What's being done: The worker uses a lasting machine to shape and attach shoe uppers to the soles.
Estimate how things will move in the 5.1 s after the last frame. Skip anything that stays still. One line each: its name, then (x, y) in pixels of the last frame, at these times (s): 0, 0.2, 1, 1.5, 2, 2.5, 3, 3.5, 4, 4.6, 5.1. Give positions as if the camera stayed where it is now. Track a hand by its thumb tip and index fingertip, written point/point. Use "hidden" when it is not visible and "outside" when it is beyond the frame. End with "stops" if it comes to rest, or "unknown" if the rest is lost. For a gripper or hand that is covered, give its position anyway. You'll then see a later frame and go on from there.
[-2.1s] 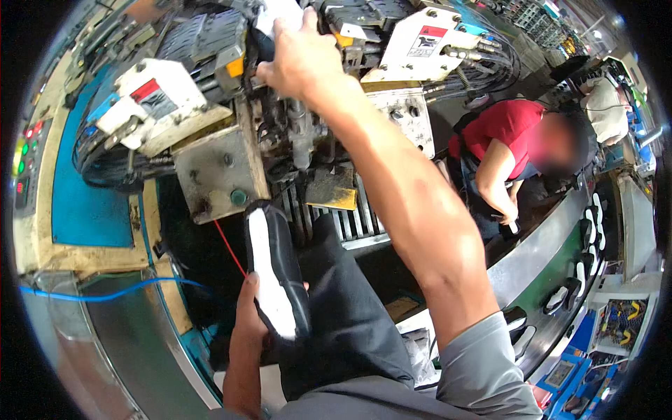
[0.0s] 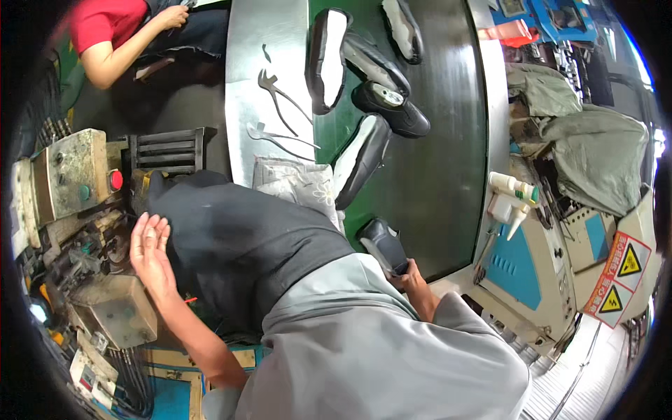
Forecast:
black shoe with white insole: (383, 247) (368, 240) (406, 79) (187, 198) (204, 253) (206, 269) (205, 275) (205, 271) (205, 260) (198, 239) (200, 252)
left hand: (145, 234)/(142, 219) (196, 217)/(193, 202) (226, 187)/(226, 171) (185, 206)/(171, 187) (205, 286)/(198, 269) (167, 274)/(155, 263) (160, 274)/(147, 258) (154, 260)/(144, 253) (155, 251)/(149, 235) (148, 230)/(143, 223) (150, 249)/(148, 237)
right hand: (402, 253)/(390, 254) (398, 227)/(395, 232) (408, 58)/(413, 44) (246, 228)/(229, 168) (212, 234)/(221, 220) (183, 273)/(158, 225) (181, 276)/(155, 238) (177, 271)/(151, 239) (177, 259)/(157, 225) (262, 267)/(214, 266) (267, 261)/(223, 266)

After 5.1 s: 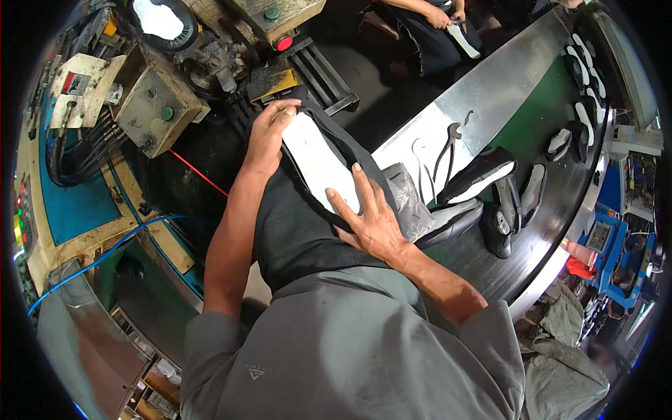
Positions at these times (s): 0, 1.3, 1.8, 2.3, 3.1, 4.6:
black shoe with white insole: (162, 21) (162, 21) (162, 21) (139, 57) (187, 181) (226, 178)
black shoe with white insole: (320, 163) (320, 161) (330, 149) (184, 4) (157, 13) (152, 10)
left hand: (291, 109)/(299, 103) (289, 119)/(291, 101) (234, 97)/(232, 90) (123, 69)/(147, 62) (166, 194)/(203, 169) (205, 182)/(235, 166)
right hand: (342, 228)/(329, 191) (346, 229)/(324, 200) (348, 221)/(344, 170) (219, 72)/(184, 22) (176, 57)/(153, 28) (169, 53)/(146, 27)

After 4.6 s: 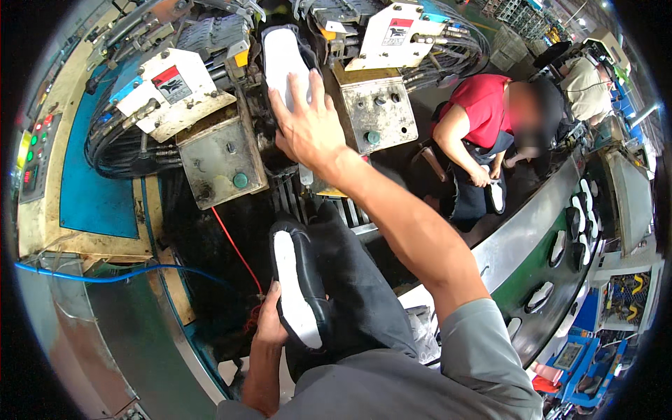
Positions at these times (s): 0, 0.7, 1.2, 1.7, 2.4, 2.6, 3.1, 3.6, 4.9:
black shoe with white insole: (297, 287) (304, 250) (281, 230) (204, 313) hidden hidden hidden hidden hidden
black shoe with white insole: (287, 73) (277, 24) hidden hidden hidden hidden hidden hidden (276, 39)
black shoe with white insole: (460, 357) (460, 357) (460, 357) (460, 357) (460, 357) (469, 361) (516, 350) (415, 335) (438, 324)
left hand: (273, 281)/(300, 273) (278, 243)/(299, 240) (262, 229)/(272, 213) (201, 318)/(186, 312) (268, 253)/(270, 241) (304, 250)/(307, 237) (457, 291)/(465, 268) (379, 263)/(385, 254) (336, 234)/(338, 239)
right hand: (282, 133)/(274, 89) (265, 63)/(265, 38) (307, 236)/(311, 219) (386, 310)/(381, 297) (407, 372)/(397, 373) (432, 352)/(426, 359) (470, 351)/(470, 344) (387, 333)/(391, 306) (381, 331)/(376, 308)

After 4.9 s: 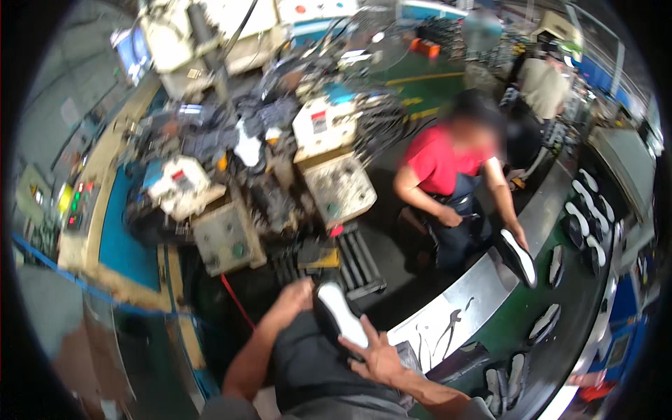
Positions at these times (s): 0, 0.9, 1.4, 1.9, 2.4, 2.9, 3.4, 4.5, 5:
black shoe with white insole: (248, 145) (244, 208) (212, 291) (223, 312) (240, 273) (235, 242) (237, 254) (213, 360) hidden
black shoe with white insole: (342, 318) (280, 190) (255, 177) (260, 174) (251, 184) hidden hidden hidden hidden
left hand: (309, 283)/(313, 288) (231, 208)/(242, 204) (191, 296)/(224, 289) (207, 314)/(235, 309) (227, 276)/(243, 278) (217, 242)/(229, 243) (224, 258)/(231, 249) (213, 362)/(209, 356) (183, 325)/(185, 322)
right hand: (353, 363)/(342, 339) (298, 248)/(279, 213) (266, 217)/(253, 190) (267, 216)/(257, 189) (251, 188)/(245, 164) (249, 184)/(246, 162) (264, 274)/(272, 252) (296, 352)/(292, 335) (411, 330)/(415, 322)

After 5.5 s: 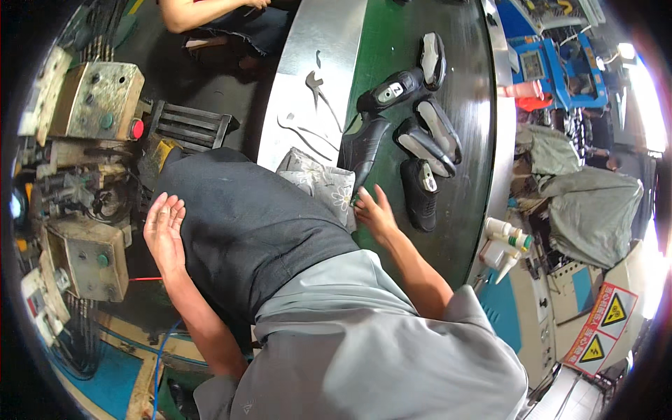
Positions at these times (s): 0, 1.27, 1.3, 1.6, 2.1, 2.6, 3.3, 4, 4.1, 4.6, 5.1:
black shoe with white insole: hidden hidden hidden hidden (36, 198) (45, 210) (142, 321) (128, 272) (124, 268) (111, 268) (185, 310)
black shoe with white insole: (362, 150) (230, 207) (229, 209) (212, 200) (214, 185) (78, 158) (34, 210) hidden hidden hidden hidden
left hand: (162, 207)/(164, 195) (165, 212)/(151, 194) (165, 217)/(150, 199) (157, 201)/(159, 203) (125, 214)/(137, 210) (35, 217)/(40, 203) (139, 348)/(140, 302) (126, 294)/(130, 270) (122, 291)/(128, 270) (104, 288)/(110, 266) (188, 319)/(184, 307)
right hand: (360, 192)/(371, 189) (240, 236)/(229, 186) (241, 237)/(228, 189) (267, 239)/(218, 222) (259, 226)/(216, 217) (114, 198)/(69, 198) (64, 217)/(40, 221) unknown

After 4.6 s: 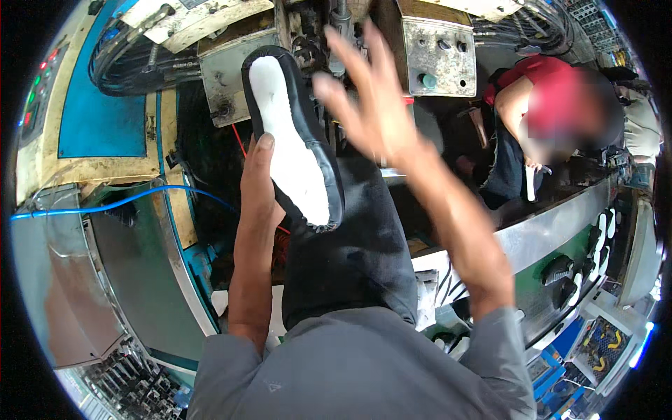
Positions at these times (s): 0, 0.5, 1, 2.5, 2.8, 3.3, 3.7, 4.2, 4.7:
black shoe with white insole: (292, 142) (253, 225) hidden hidden hidden hidden hidden hidden hidden
black shoe with white insole: hidden hidden hidden (426, 275) (407, 272) (404, 250) (398, 248) (406, 246) (424, 245)
left hand: (262, 135)/(284, 128) (246, 233)/(250, 216) (160, 196)/(163, 189) (444, 233)/(457, 211) (408, 217)/(421, 211) (396, 212)/(400, 192) (382, 197)/(382, 198) (362, 142)/(356, 144) (316, 85)/(308, 90)
right hand: (320, 90)/(342, 32) (338, 257)/(332, 234) (450, 269)/(452, 250) (414, 295)/(433, 259) (403, 291)/(411, 256) (386, 298)/(389, 275) (387, 303)/(388, 280) (397, 297)/(402, 272) (404, 296)/(419, 270)

